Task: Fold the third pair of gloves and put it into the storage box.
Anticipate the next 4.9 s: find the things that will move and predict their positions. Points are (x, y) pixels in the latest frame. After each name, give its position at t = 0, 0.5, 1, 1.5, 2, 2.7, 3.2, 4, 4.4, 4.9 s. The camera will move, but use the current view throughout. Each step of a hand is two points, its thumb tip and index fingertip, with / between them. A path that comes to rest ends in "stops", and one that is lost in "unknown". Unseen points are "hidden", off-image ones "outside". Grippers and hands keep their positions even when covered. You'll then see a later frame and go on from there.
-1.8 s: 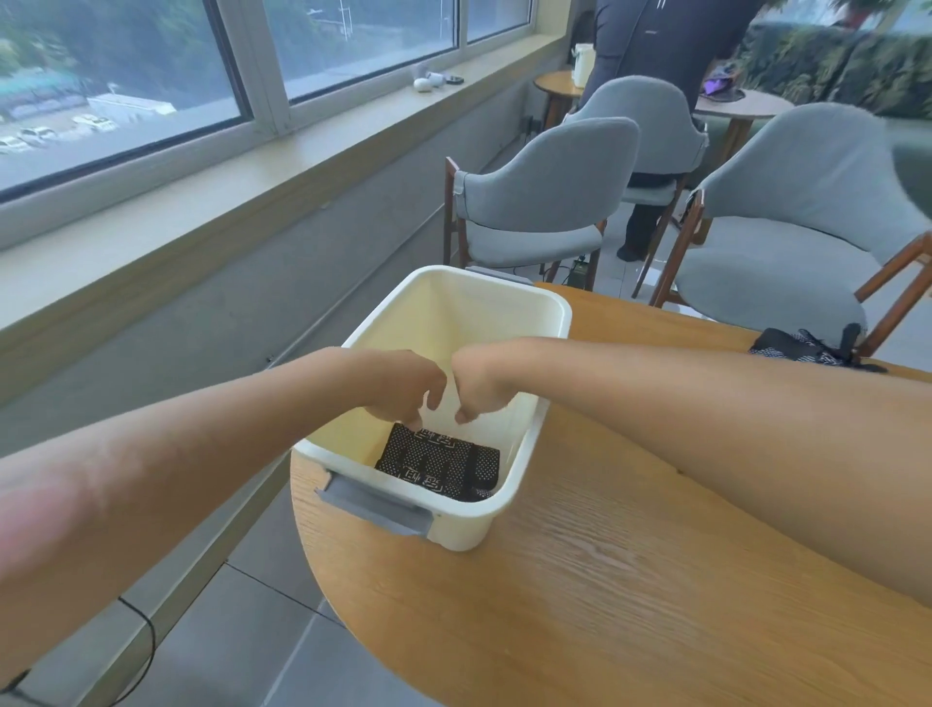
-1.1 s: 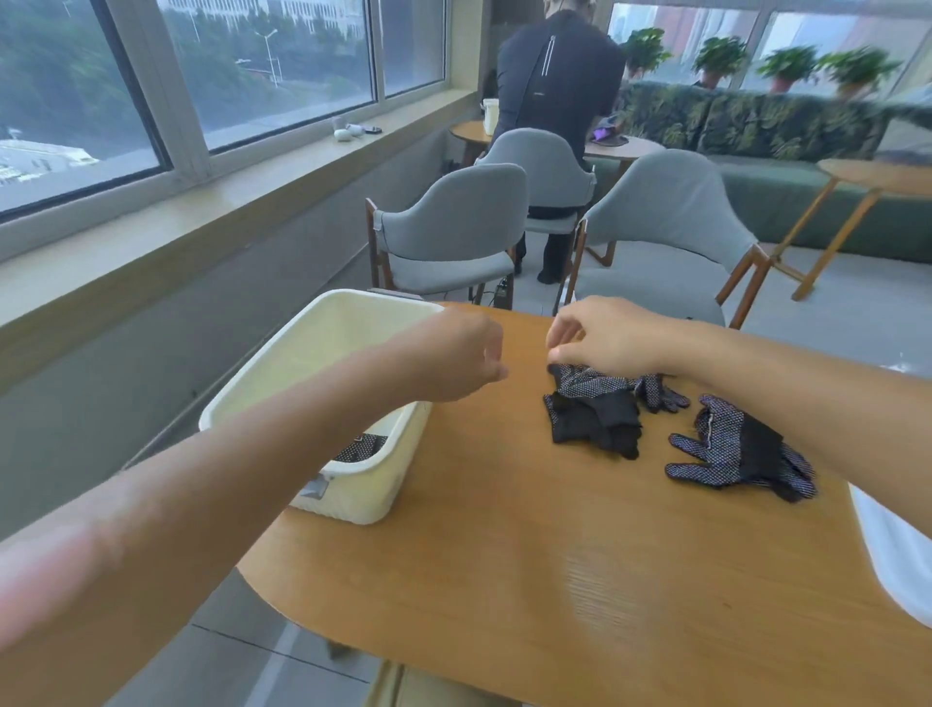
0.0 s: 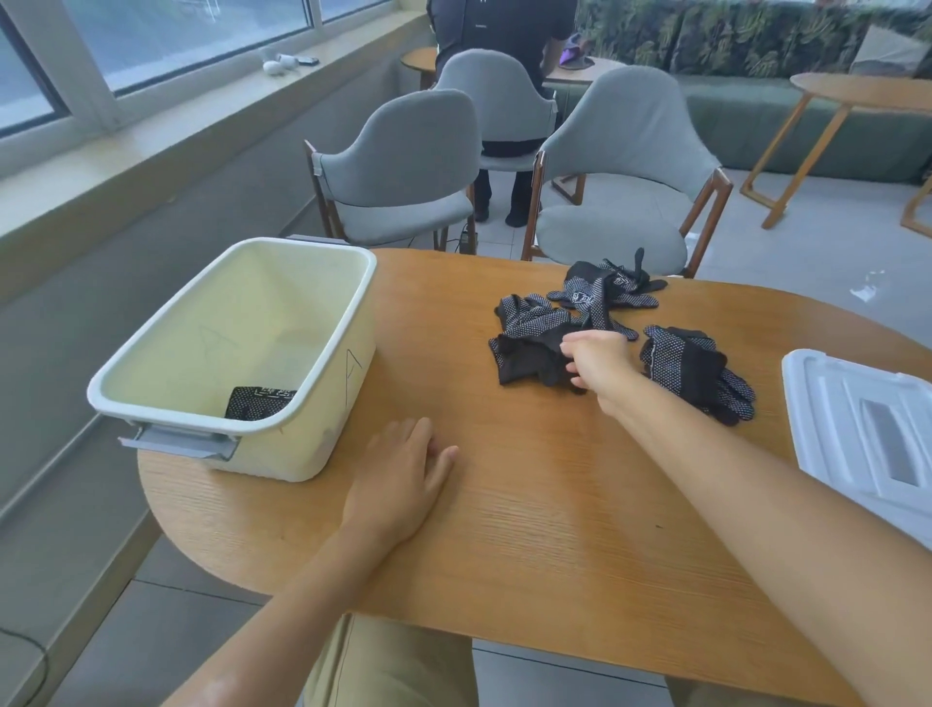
black dotted work glove: (545, 329) (598, 299) (538, 467) (538, 467) (538, 467) (538, 467) (538, 467) (538, 467) (538, 467) (548, 472)
black dotted work glove: (681, 364) (681, 364) (681, 364) (671, 374) (668, 373) (668, 320) (604, 264) (581, 336) stops
black dotted work glove: hidden hidden hidden hidden hidden (729, 447) (729, 447) (689, 413) (702, 464) (680, 449)
left hand: (452, 445)/(426, 458) (450, 444)/(425, 461) (448, 447)/(425, 463) (446, 447)/(425, 463) (446, 447)/(426, 464) (446, 447)/(426, 466) (446, 446)/(425, 464) (445, 449)/(427, 466) (446, 449)/(426, 466) (539, 524)/(530, 497)
right hand: (568, 344)/(560, 342) (629, 241)/(596, 239) (569, 586)/(545, 584) (720, 377)/(716, 349) (692, 380)/(704, 362) (733, 261)/(705, 259) (672, 272)/(669, 203) (719, 376)/(731, 366) (769, 470)/(741, 430) (680, 469)/(695, 438)

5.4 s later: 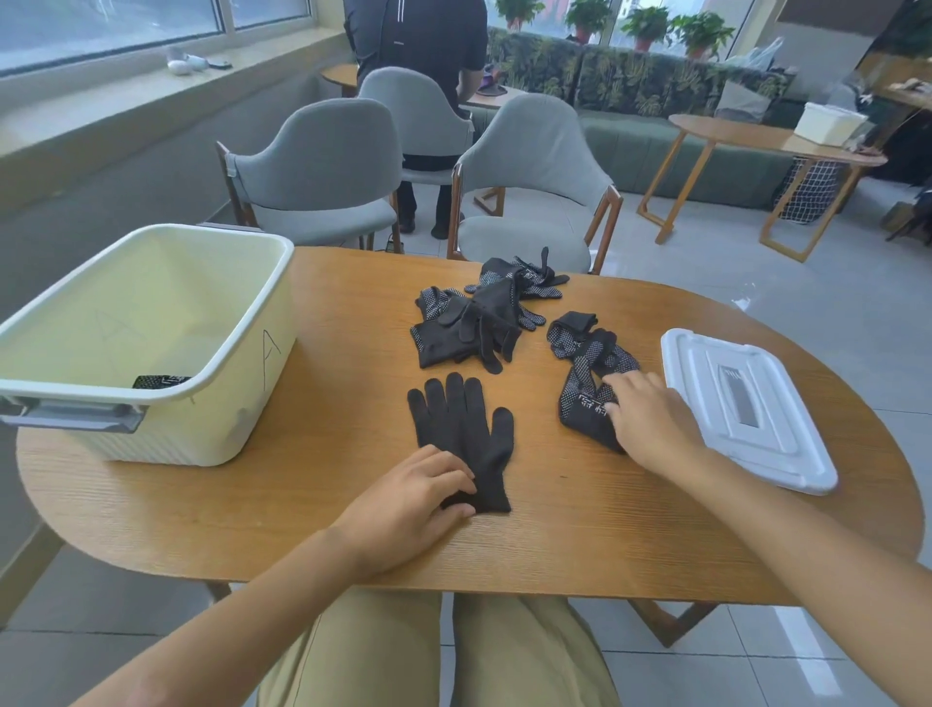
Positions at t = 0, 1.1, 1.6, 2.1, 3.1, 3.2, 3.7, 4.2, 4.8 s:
black dotted work glove: (466, 437) (413, 464) (413, 464) (413, 464) (460, 487) (463, 488) (467, 463) (453, 450) (457, 443)
black dotted work glove: (588, 404) (498, 315) (444, 414) (445, 419) (461, 436) stops
left hand: (473, 503)/(476, 482) (399, 447)/(395, 440) (398, 448)/(394, 440) (399, 451)/(394, 439) (464, 492)/(455, 439) (465, 518)/(459, 470) (454, 479)/(445, 481) (450, 467)/(444, 450) (444, 442)/(441, 441)
right hand: (609, 401)/(608, 379) (504, 253)/(501, 246) (483, 427)/(451, 412) (472, 443)/(457, 431) (513, 505)/(487, 460) (521, 498)/(492, 458) (501, 506)/(485, 463) (481, 465)/(488, 466) (481, 465)/(477, 441)

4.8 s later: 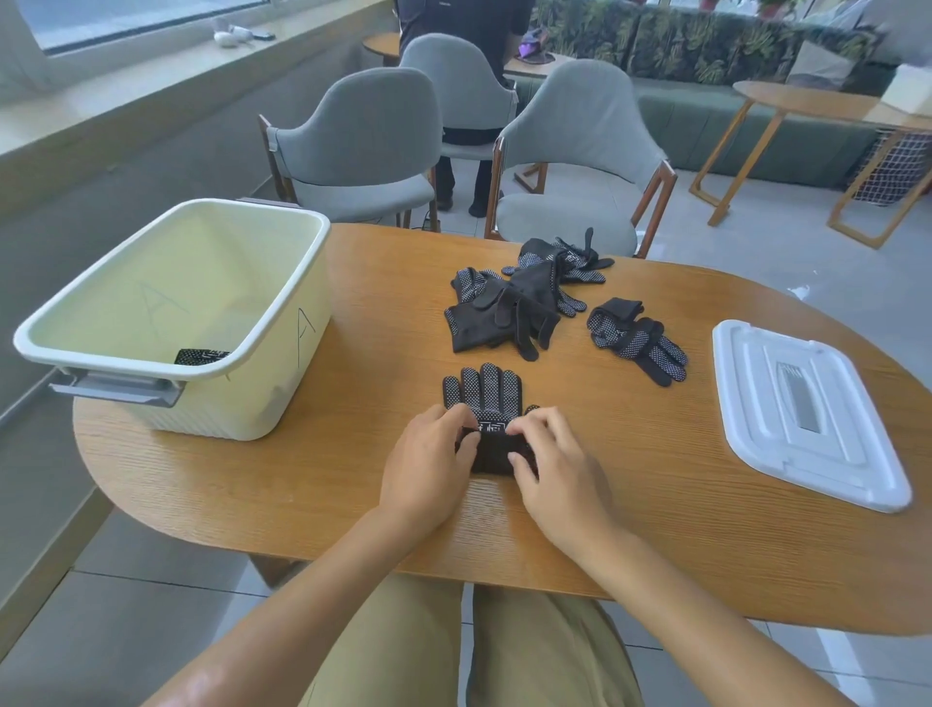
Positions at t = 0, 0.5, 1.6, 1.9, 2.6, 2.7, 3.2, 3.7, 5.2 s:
black dotted work glove: (492, 445) (494, 439) (488, 417) (481, 408) (479, 374) (480, 375) (484, 385) (479, 377) (217, 285)
black dotted work glove: (489, 421) (491, 418) (487, 415) (483, 413) (482, 388) (483, 388) (487, 395) (482, 383) (225, 289)
left hand: (475, 430)/(472, 429) (484, 477)/(472, 439) (468, 421)/(463, 410) (480, 463)/(467, 416) (475, 386)/(464, 376) (474, 385)/(461, 371) (473, 388)/(462, 376) (465, 374)/(461, 364) (219, 284)/(223, 268)
right hand: (512, 456)/(510, 432) (514, 460)/(511, 450) (502, 426)/(506, 418) (506, 451)/(504, 412) (491, 390)/(496, 377) (490, 389)/(496, 367) (488, 393)/(488, 378) (486, 380)/(488, 370) (245, 276)/(252, 280)

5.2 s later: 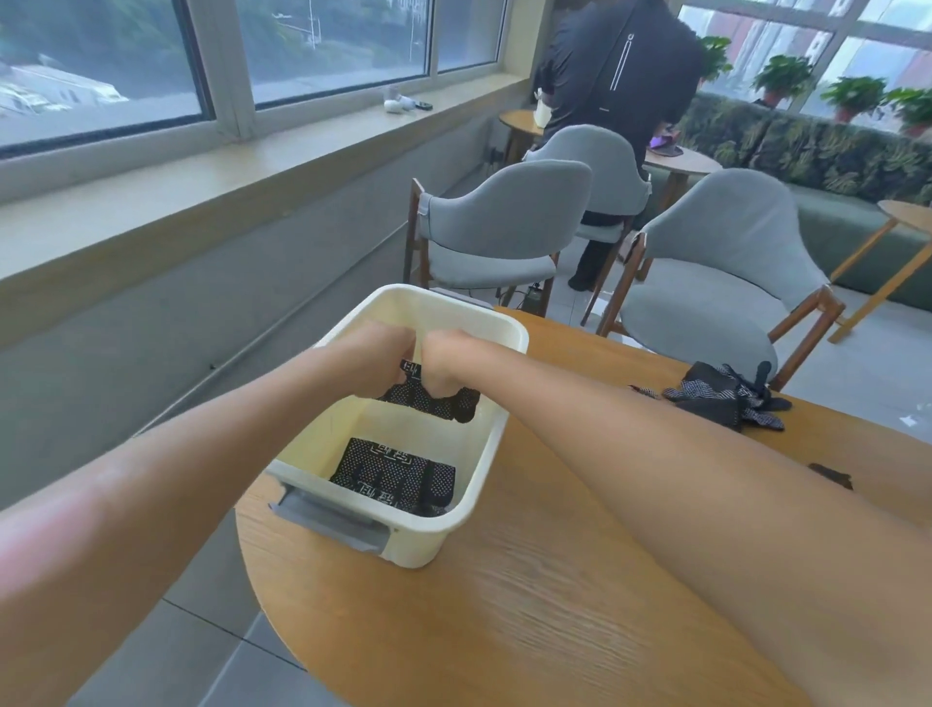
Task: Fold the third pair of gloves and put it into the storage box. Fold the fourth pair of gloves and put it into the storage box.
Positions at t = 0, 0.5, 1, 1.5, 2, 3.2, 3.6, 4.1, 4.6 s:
black dotted work glove: (424, 396) (415, 442) stops
black dotted work glove: (422, 395) (413, 440) stops
black dotted work glove: (656, 457) (656, 457) (656, 457) (656, 457) (656, 457) (707, 456) (759, 442) (790, 515) (690, 616)
left hand: (400, 375)/(402, 355) (398, 423)/(395, 409) (422, 387)/(402, 378) (556, 376)/(522, 373) (576, 526)/(559, 512) (557, 535)/(536, 540) stops
right hand: (434, 377)/(441, 383) (433, 434)/(433, 422) (440, 394)/(448, 383) (615, 369)/(597, 367) (675, 511)/(641, 462) (723, 423)/(734, 436) (786, 403)/(776, 379) (788, 530)/(765, 515) (735, 589)/(710, 578)

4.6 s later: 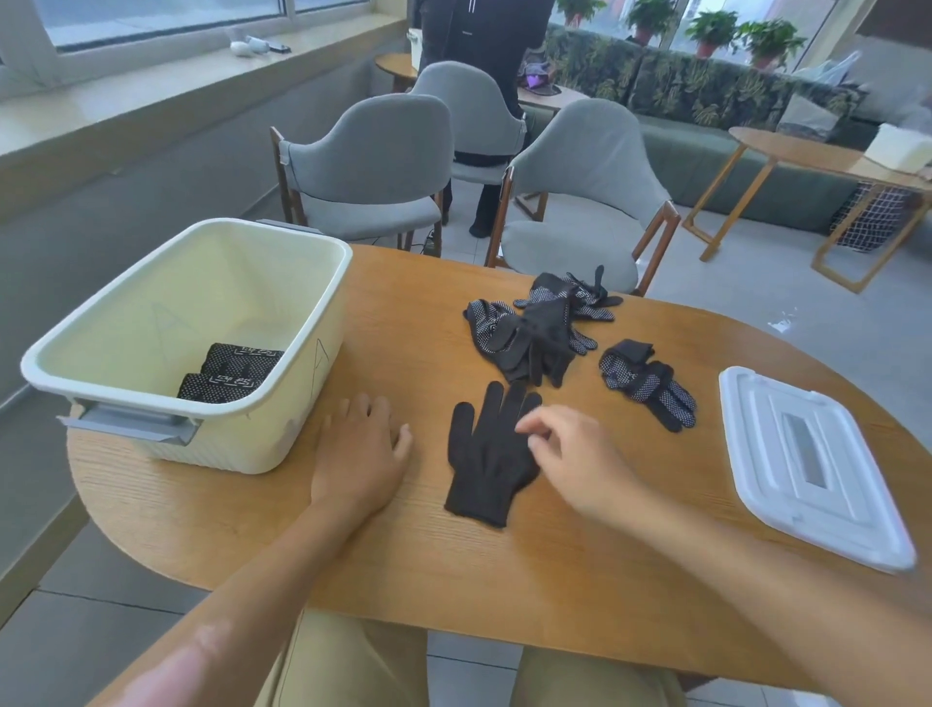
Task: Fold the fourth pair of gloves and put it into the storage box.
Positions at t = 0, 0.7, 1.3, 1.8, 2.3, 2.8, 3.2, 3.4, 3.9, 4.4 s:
black dotted work glove: (548, 335) (548, 345) (538, 314) (533, 311) (499, 400) (503, 416) (532, 309) (496, 426) (496, 427) (498, 443)
left hand: (401, 426)/(383, 437) (402, 427)/(383, 438) (402, 426)/(384, 438) (402, 426)/(385, 438) (403, 426)/(384, 438) (402, 426)/(386, 437) (402, 427)/(385, 439) (403, 427)/(385, 437) (403, 428)/(384, 438) (419, 435)/(406, 437)
right hand: (535, 435)/(517, 431) (541, 309)/(547, 298) (553, 268)/(557, 265) (546, 262)/(546, 261) (508, 385)/(513, 374) (509, 412)/(513, 402) (553, 294)/(549, 297) (494, 479)/(485, 457) (500, 462)/(496, 461) (481, 512)/(494, 483)

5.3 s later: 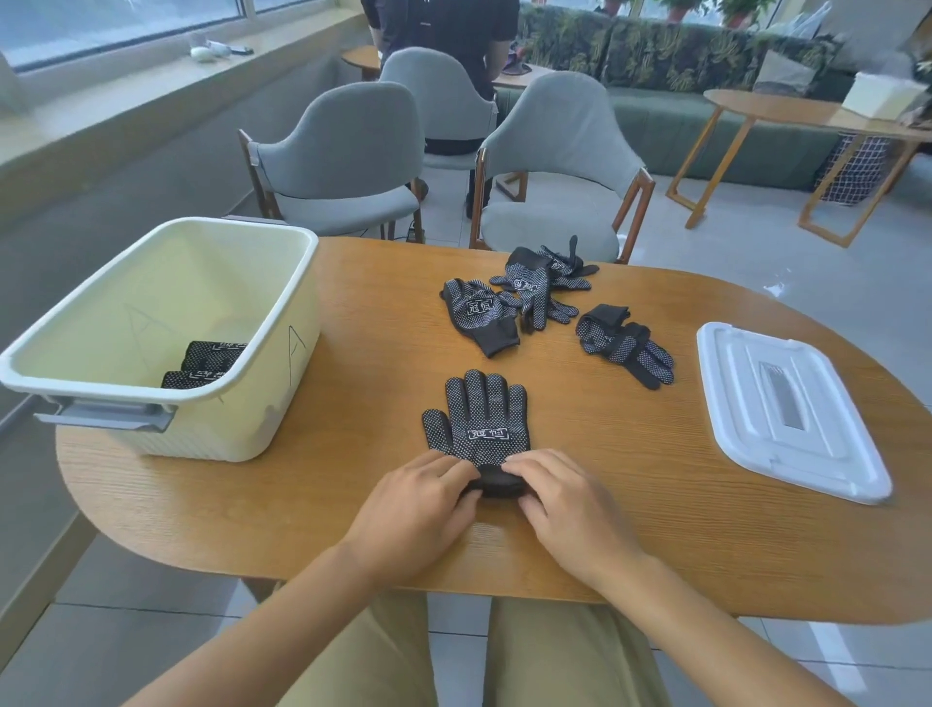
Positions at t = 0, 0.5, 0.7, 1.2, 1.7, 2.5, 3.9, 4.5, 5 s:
black dotted work glove: (492, 480) (492, 471) (499, 457) (504, 453) (508, 431) (466, 395) (477, 428) (474, 410) (477, 415)
left hand: (478, 490)/(471, 485) (472, 484)/(471, 443) (476, 452)/(462, 446) (476, 453)/(474, 438) (473, 479)/(469, 427) (467, 419)/(455, 413) (444, 468)/(453, 443) (463, 409)/(441, 404) (461, 408)/(464, 400)
right hand: (528, 502)/(505, 468) (507, 473)/(515, 469) (509, 457)/(516, 451) (510, 460)/(506, 446) (514, 475)/(506, 441) (507, 418)/(510, 421) (494, 473)/(498, 434) (483, 412)/(496, 401) (481, 417)/(480, 398)

